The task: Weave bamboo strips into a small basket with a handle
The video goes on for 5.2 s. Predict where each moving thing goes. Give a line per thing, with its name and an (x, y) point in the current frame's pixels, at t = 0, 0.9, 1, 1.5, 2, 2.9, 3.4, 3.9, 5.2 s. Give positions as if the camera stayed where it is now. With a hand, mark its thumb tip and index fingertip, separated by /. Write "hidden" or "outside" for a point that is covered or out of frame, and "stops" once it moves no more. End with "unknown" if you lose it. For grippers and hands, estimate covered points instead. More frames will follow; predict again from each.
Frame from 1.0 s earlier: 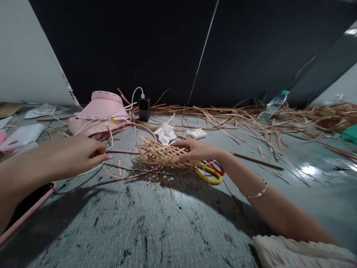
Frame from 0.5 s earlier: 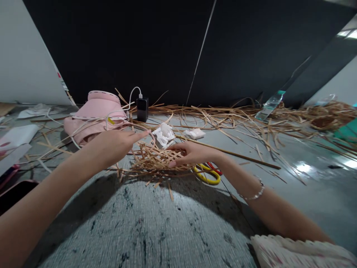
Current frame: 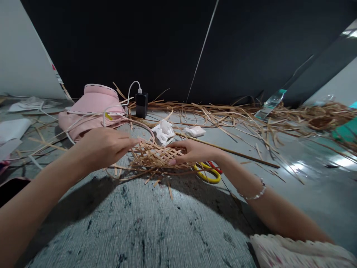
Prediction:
woven bamboo basket: (159, 156) (160, 157) (160, 157) (159, 156) (155, 157) (153, 159) (154, 160) (154, 161) (155, 164)
left hand: (133, 144)/(139, 143) (141, 144)/(147, 144) (142, 144)/(149, 145) (145, 146)/(158, 140) (131, 131)/(146, 125) (135, 141)/(139, 146) (133, 141)/(139, 148) (134, 144)/(140, 150) (143, 151)/(144, 156)
right hand: (169, 165)/(165, 149) (170, 164)/(164, 149) (170, 164)/(164, 149) (169, 163)/(163, 150) (165, 162)/(158, 150) (164, 170)/(158, 150) (164, 170)/(158, 150) (164, 170)/(159, 151) (162, 174)/(156, 155)

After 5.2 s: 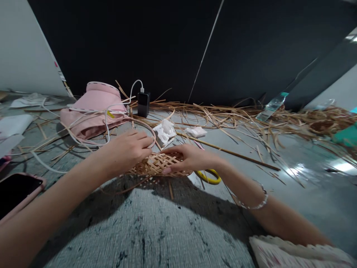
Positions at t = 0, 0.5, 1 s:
woven bamboo basket: (157, 163) (158, 158) (175, 122)
left hand: (146, 150)/(146, 154) (142, 140)/(142, 137) (89, 96)/(97, 79)
right hand: (165, 173)/(158, 155) (168, 166)/(161, 150) (183, 126)/(176, 122)

